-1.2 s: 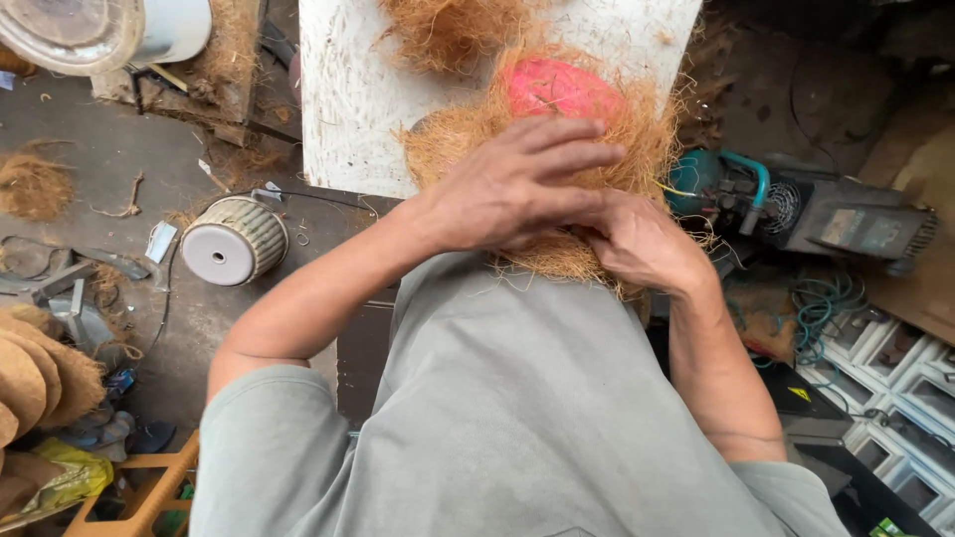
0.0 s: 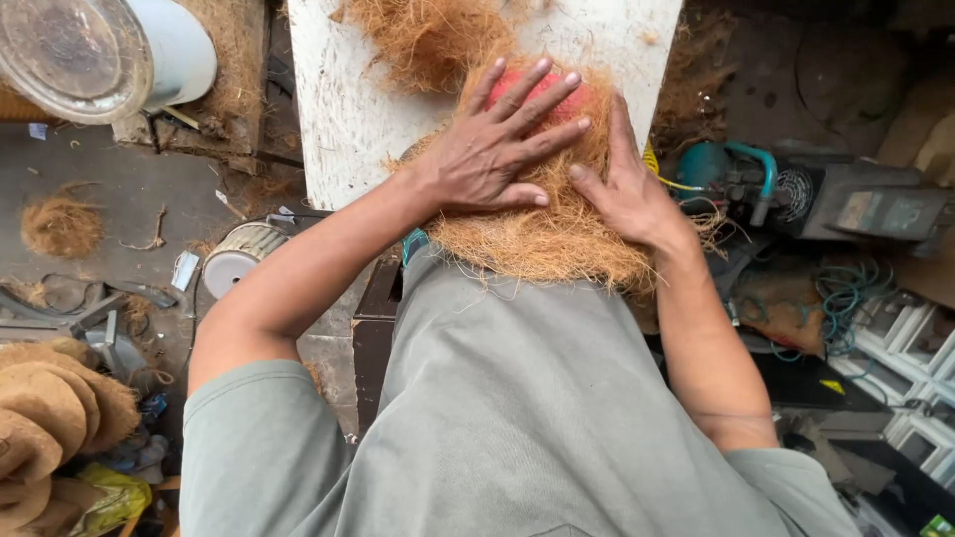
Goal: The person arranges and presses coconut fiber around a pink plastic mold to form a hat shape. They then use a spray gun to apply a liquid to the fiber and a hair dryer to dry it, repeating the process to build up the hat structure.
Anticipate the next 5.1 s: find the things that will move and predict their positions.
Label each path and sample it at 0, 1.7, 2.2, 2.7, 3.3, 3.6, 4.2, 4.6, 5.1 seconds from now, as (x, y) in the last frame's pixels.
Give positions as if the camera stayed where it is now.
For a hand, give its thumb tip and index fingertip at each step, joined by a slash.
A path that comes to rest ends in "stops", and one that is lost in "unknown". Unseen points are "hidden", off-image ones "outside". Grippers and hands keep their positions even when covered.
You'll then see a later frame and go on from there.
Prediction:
coconut fiber hat on pink mold: (545, 172) (506, 185) (506, 185) (506, 185) (506, 185) (504, 180) (520, 175) (480, 186) (509, 178)
tuft of coconut fiber: hidden outside (492, 168) (489, 167) (499, 167) hidden hidden hidden hidden
left hand: (549, 211)/(587, 124) (424, 48)/outside (457, 150)/(460, 144) (434, 135)/(414, 109) (453, 140)/(448, 140) (462, 133)/(459, 129) (371, 138)/(365, 134) (277, 98)/(280, 104) (498, 234)/(549, 148)
right hand: (573, 167)/(620, 92) (806, 56)/outside (527, 128)/(533, 118) (526, 130)/(535, 126) (521, 123)/(529, 128) (470, 181)/(483, 104) (496, 157)/(504, 97) (532, 146)/(536, 89) (594, 170)/(592, 157)

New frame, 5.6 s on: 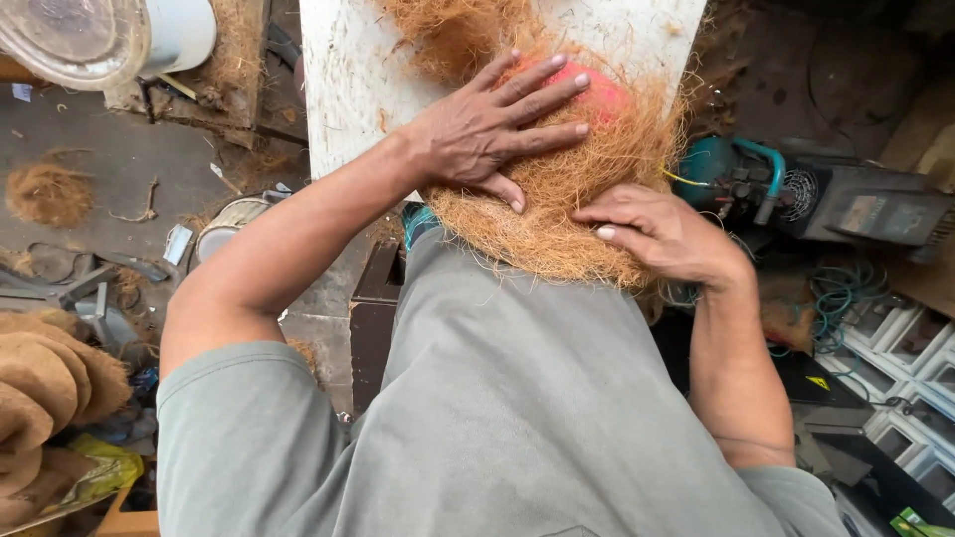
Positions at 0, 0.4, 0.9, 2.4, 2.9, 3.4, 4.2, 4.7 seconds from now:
coconut fiber hat on pink mold: (555, 167) (564, 163) (559, 157) outside outside outside outside outside
left hand: (522, 219)/(589, 129) (560, 178)/(598, 142) (484, 75)/outside (529, 109)/(545, 43) (532, 50)/outside outside outside outside
right hand: (599, 231)/(572, 217) (668, 204)/(646, 191) (690, 168)/(674, 155) unknown

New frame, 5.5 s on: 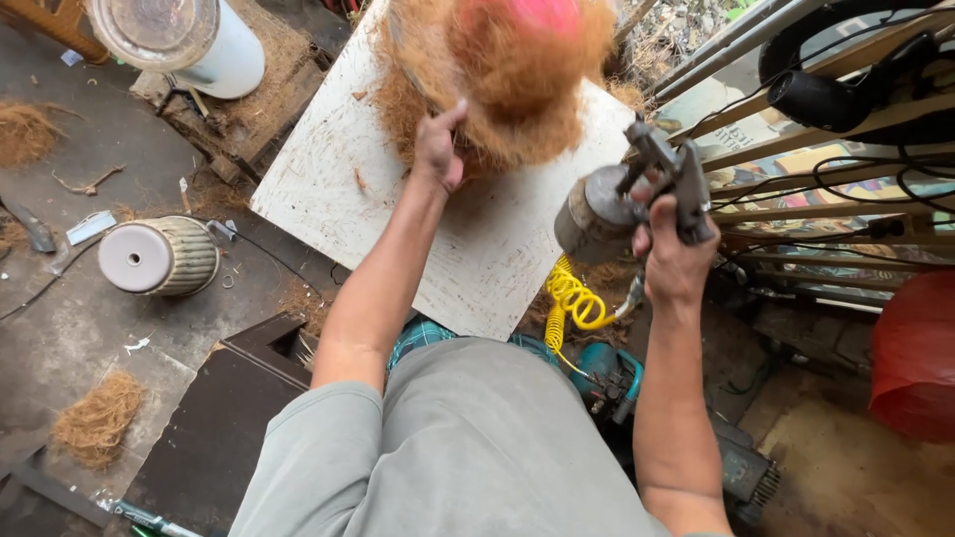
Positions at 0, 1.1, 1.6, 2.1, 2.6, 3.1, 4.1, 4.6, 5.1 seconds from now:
coconut fiber hat on pink mold: (504, 67) (578, 173) stops
metal spray gun: (627, 194) (650, 291) (691, 332) (687, 340) (688, 345) (693, 356) (681, 337) stops
left hand: (469, 100)/(468, 95) (550, 200)/(544, 177) (672, 296)/(684, 293) (641, 299)/(644, 305) (665, 326)/(670, 313) (663, 328)/(668, 309) (655, 302)/(663, 278) (645, 287)/(655, 283) (661, 302)/(674, 296)
right hand: (666, 195)/(652, 182) (734, 336)/(692, 289) (761, 378)/(666, 328) (741, 380)/(680, 329) (752, 389)/(674, 335) (763, 395)/(672, 334) (749, 377)/(667, 330) (729, 366)/(669, 315) (737, 363)/(679, 321)

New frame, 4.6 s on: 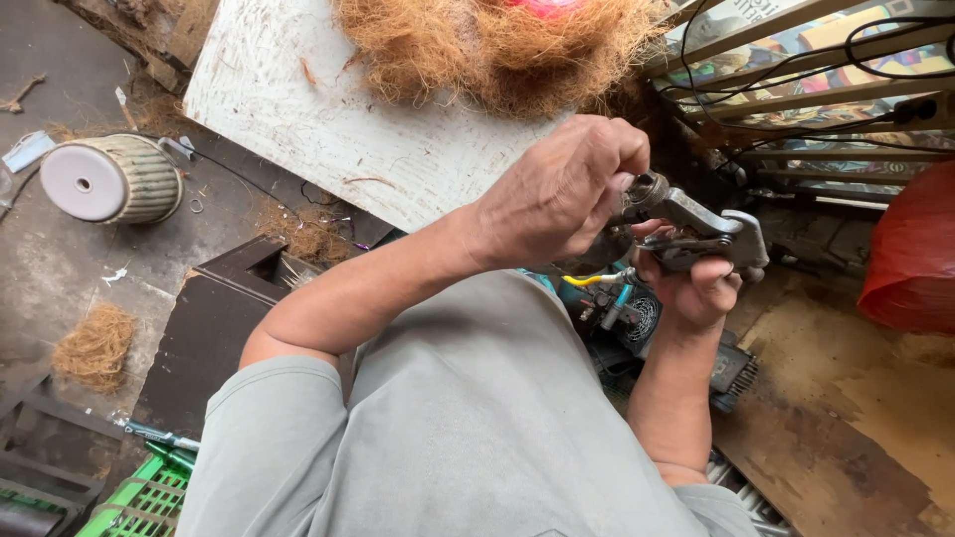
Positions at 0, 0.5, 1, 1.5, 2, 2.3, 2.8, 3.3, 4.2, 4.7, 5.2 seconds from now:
coconut fiber hat on pink mold: (555, 37) (555, 37) (555, 37) (551, 24) outside outside outside outside outside outside outside
metal spray gun: (664, 227) (670, 230) (632, 222) (638, 236) (677, 155) (669, 79) (640, 48) (608, 51) (631, 60) (693, 7) (664, 50)
left hand: (636, 172)/(649, 165) (654, 190)/(671, 182) (606, 109)/(606, 133) (505, 98)/(479, 104) (545, 2)/(485, 14) outside outside outside outside outside outside
right hand: (725, 266)/(662, 213) (735, 263)/(674, 219) (717, 262)/(658, 221) (710, 268)/(677, 227) (705, 171)/(701, 144) (693, 79)/(666, 92) (668, 34)/(649, 48) (625, 41)/(615, 43) (650, 32)/(634, 56) outside (696, 21)/(668, 48)

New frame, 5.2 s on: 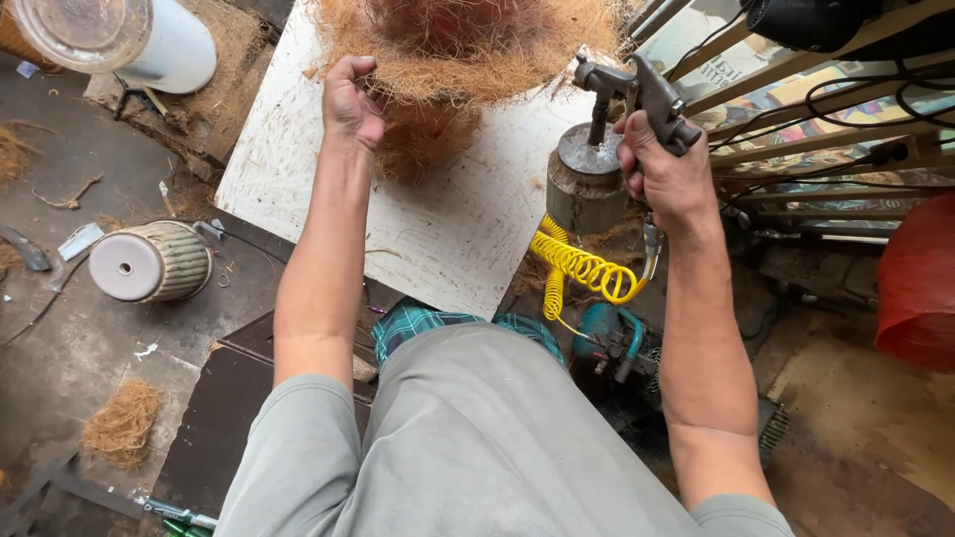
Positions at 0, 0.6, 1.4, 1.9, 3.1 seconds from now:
coconut fiber hat on pink mold: (466, 37) (469, 51) (468, 45) (498, 56) (478, 67)
metal spray gun: (612, 137) (638, 113) (569, 174) (549, 138) (641, 169)
left hand: (374, 67)/(360, 68) (369, 85)/(353, 90) (474, 87)/(426, 98) (493, 104)/(466, 106) (389, 105)/(377, 110)
right hand: (632, 115)/(617, 134) (678, 87)/(649, 98) (571, 170)/(573, 176) (540, 144)/(557, 151) (658, 160)/(644, 173)

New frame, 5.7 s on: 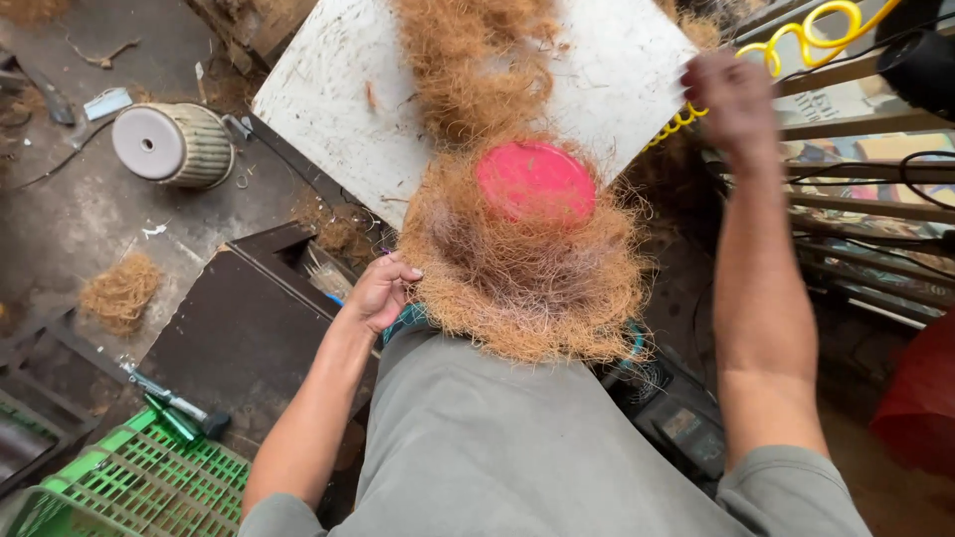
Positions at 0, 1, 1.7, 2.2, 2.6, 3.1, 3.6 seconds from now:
coconut fiber hat on pink mold: (525, 246) (454, 217) (512, 223) (557, 206) (574, 198) (584, 196) (582, 198)
pile of loose coconut fiber: (477, 63) outside outside stops
black hair dryer: (918, 72) (918, 72) (918, 72) (918, 72) (925, 73) outside hidden
left hand: (417, 279)/(384, 275) (365, 249)/(330, 256) (412, 237)/(419, 216) (449, 200)/(448, 202) (468, 209)/(468, 209) (477, 217)/(476, 213) (475, 209)/(482, 194)
right hand: (707, 47)/(701, 63) outside (743, 160)/(749, 147) outside outside outside unknown

